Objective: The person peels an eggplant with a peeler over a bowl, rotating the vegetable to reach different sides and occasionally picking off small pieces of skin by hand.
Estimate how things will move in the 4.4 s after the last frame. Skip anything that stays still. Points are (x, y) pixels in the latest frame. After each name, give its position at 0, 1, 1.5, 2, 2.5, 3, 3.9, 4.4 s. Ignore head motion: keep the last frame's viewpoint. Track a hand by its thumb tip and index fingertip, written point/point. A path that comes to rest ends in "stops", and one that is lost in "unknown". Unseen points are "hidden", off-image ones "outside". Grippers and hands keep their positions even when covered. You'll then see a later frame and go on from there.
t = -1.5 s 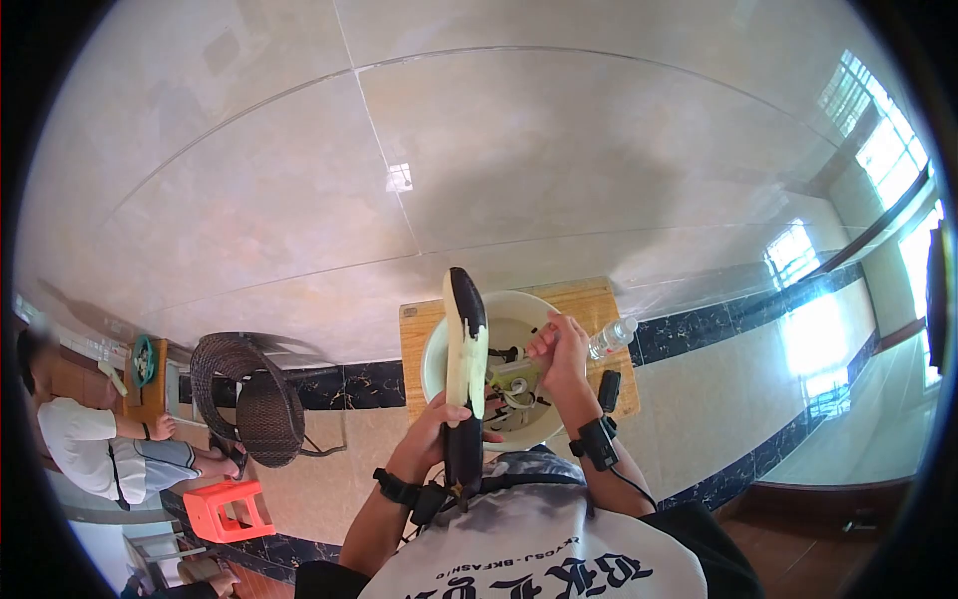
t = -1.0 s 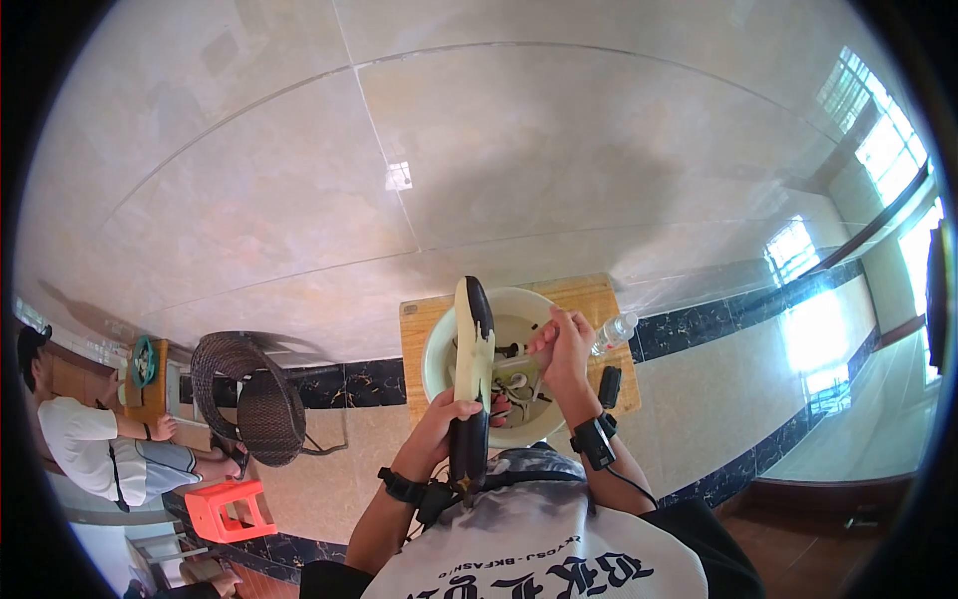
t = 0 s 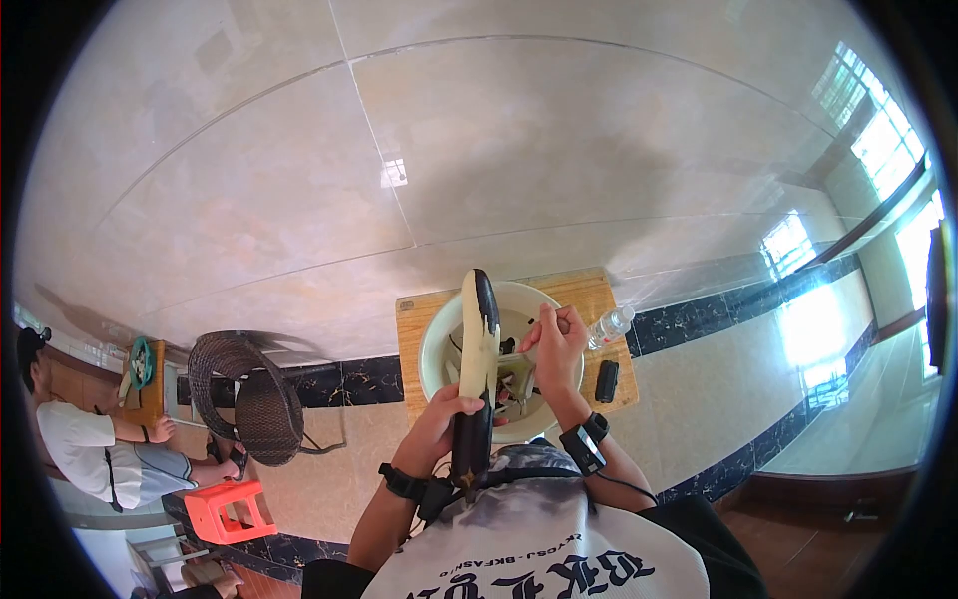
partly peeled long eggplant: (477, 373) (478, 373) (478, 375) (477, 375) (469, 381) (468, 380) (487, 387) (489, 398)
green vegetable peeler: (518, 368) (515, 369) (515, 371) (516, 370) (524, 361) (528, 360) (528, 340) (530, 339)
left hand: (478, 403)/(493, 383) (475, 405)/(494, 384) (473, 402)/(495, 386) (473, 400)/(492, 387) (463, 399)/(486, 383) (466, 394)/(481, 385) (484, 429)/(498, 405) (488, 446)/(499, 415)
right hand: (545, 305)/(546, 322) (537, 304)/(537, 324) (536, 305)/(536, 323) (540, 304)/(541, 322) (556, 300)/(555, 317) (559, 299)/(562, 316) (558, 269)/(566, 290) (555, 266)/(565, 282)

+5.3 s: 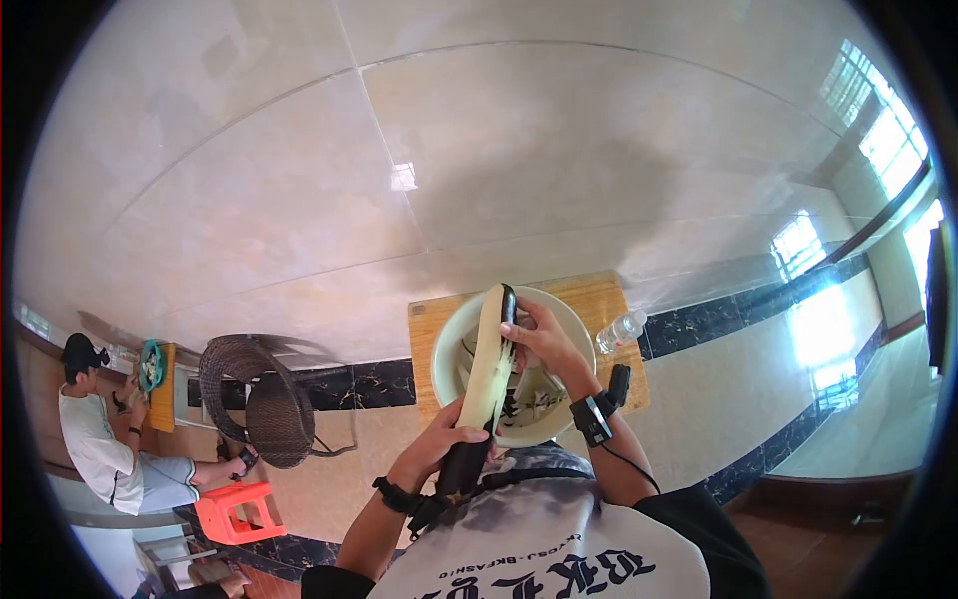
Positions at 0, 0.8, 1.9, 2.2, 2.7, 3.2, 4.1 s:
partly peeled long eggplant: (485, 389) (516, 354) (527, 356) (525, 358) (524, 357) (515, 351) (510, 379)
green vegetable peeler: (516, 376) (551, 354) (556, 363) (556, 365) (553, 366) (556, 357) (537, 359)
left hand: (483, 436)/(494, 406) (470, 354)/(480, 347) (489, 356)/(477, 342) (487, 364)/(475, 352) (497, 377)/(497, 346) (522, 389)/(510, 359) (528, 405)/(518, 371)
right hand: (501, 325)/(499, 306) (539, 313)/(549, 272) (541, 332)/(554, 286) (540, 333)/(553, 287) (538, 331)/(552, 286) (562, 291)/(564, 284) (564, 280)/(572, 302)

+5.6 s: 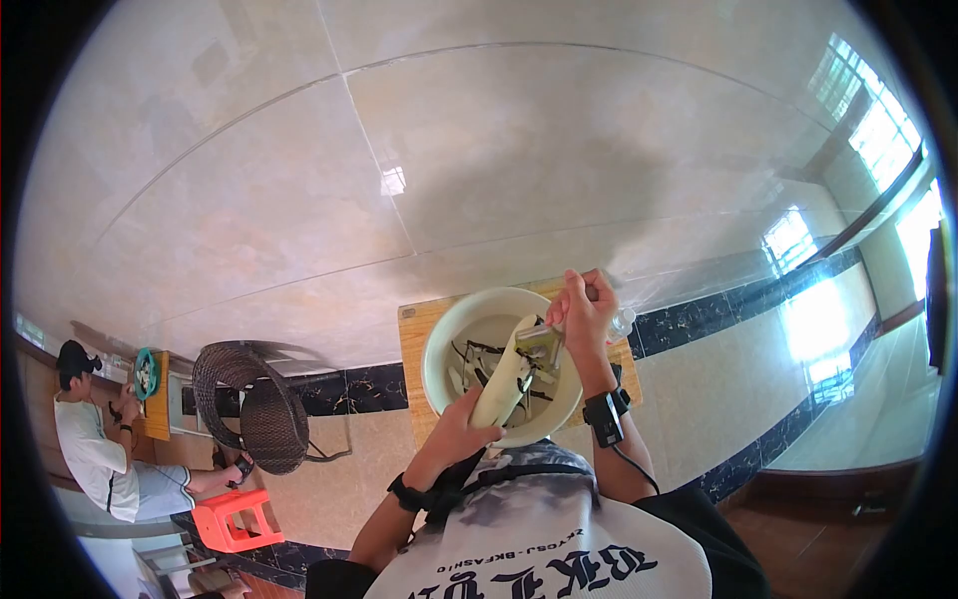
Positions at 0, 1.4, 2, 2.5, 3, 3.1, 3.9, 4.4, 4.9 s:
partly peeled long eggplant: (495, 403) (476, 421) (475, 395) (483, 402) (484, 405) (486, 404) (483, 413) (464, 382) (476, 378)
green vegetable peeler: (542, 341) (551, 330) (516, 362) (517, 371) (526, 354) (525, 354) (550, 332) (546, 347) (529, 354)
left hand: (502, 431)/(491, 399) (470, 464)/(461, 426) (489, 422)/(472, 392) (499, 432)/(493, 394) (497, 437)/(495, 405) (498, 435)/(496, 404) (482, 455)/(488, 422) (477, 422)/(478, 400) (485, 407)/(495, 382)
right hand: (569, 269)/(575, 292) (587, 259)/(589, 281) (540, 287)/(550, 307) (539, 298)/(550, 318) (553, 283)/(560, 304) (555, 282)/(561, 304) (582, 265)/(585, 287) (578, 288)/(578, 307) (561, 292)/(564, 311)

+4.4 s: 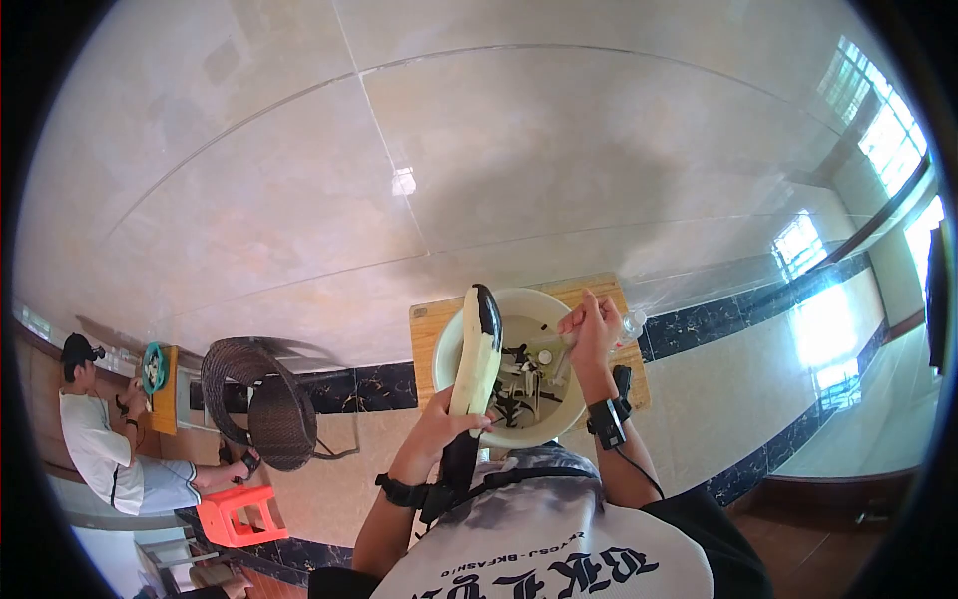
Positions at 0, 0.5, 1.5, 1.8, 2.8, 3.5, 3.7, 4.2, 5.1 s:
partly peeled long eggplant: (473, 382) (485, 378) (482, 378) (482, 382) (489, 386) (501, 406) (500, 409) (497, 414) (488, 409)
green vegetable peeler: (555, 349) (538, 356) (550, 361) (550, 359) (560, 348) (546, 361) (550, 361) (551, 354) (539, 367)
left hand: (485, 422)/(487, 400) (494, 407)/(504, 382) (492, 409)/(501, 385) (493, 410)/(501, 386) (496, 417)/(505, 388) (510, 428)/(513, 416) (508, 433)/(514, 419) (502, 442)/(508, 427) (490, 405)/(504, 383)

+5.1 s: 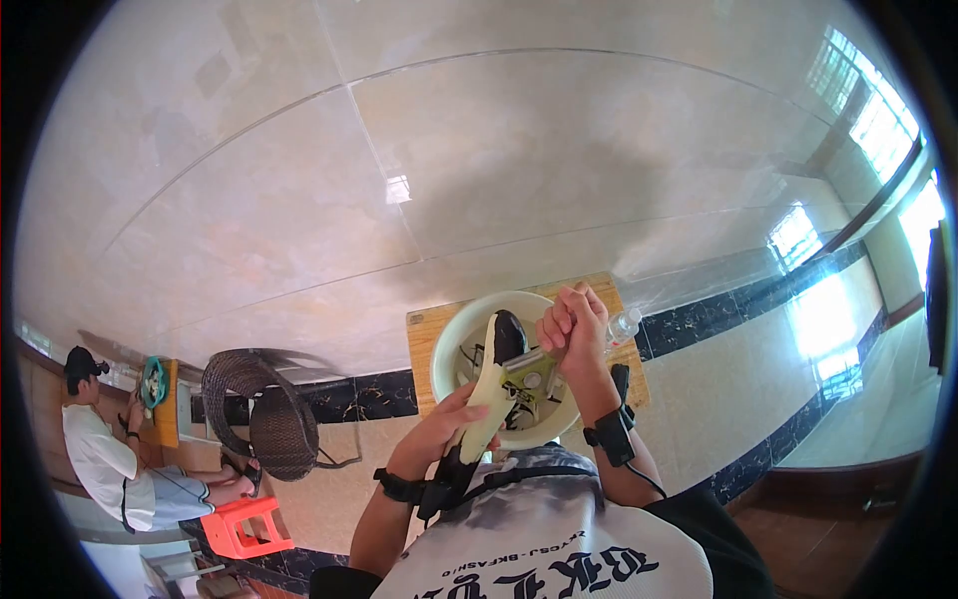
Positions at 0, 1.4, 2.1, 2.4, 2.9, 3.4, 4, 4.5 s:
partly peeled long eggplant: (485, 410) (483, 410) (487, 409) (490, 410) (491, 400) (489, 402) (507, 404) (476, 385)
green vegetable peeler: (533, 367) (555, 350) (528, 363) (550, 332) (530, 358) (525, 361) (569, 334) (544, 354)
left hand: (486, 406)/(500, 385) (494, 401)/(498, 384) (500, 403)/(505, 385) (496, 408)/(501, 388) (503, 393)/(507, 378) (500, 398)/(505, 375) (513, 410)/(516, 378) (483, 387)/(492, 371)
right hand: (567, 288)/(576, 310) (590, 276)/(598, 298) (554, 285)/(568, 306) (589, 262)/(599, 283) (560, 282)/(572, 302) (552, 280)/(568, 300) (602, 270)/(609, 289) (577, 290)/(583, 307)

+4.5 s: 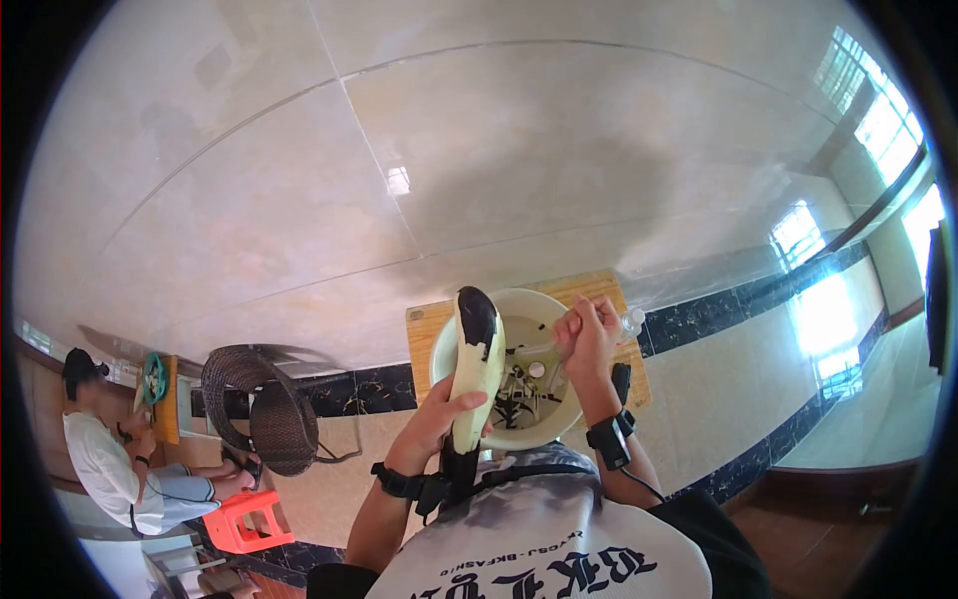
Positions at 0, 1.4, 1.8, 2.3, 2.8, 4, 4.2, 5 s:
green vegetable peeler: (545, 361) (532, 372) (533, 371) (533, 369) (534, 368) (528, 364) stops
left hand: (482, 395)/(491, 377) (489, 395)/(501, 392) (492, 397)/(502, 394) (489, 396)/(498, 392) stops
right hand: (580, 295)/(586, 313) (556, 304)/(562, 323) unknown

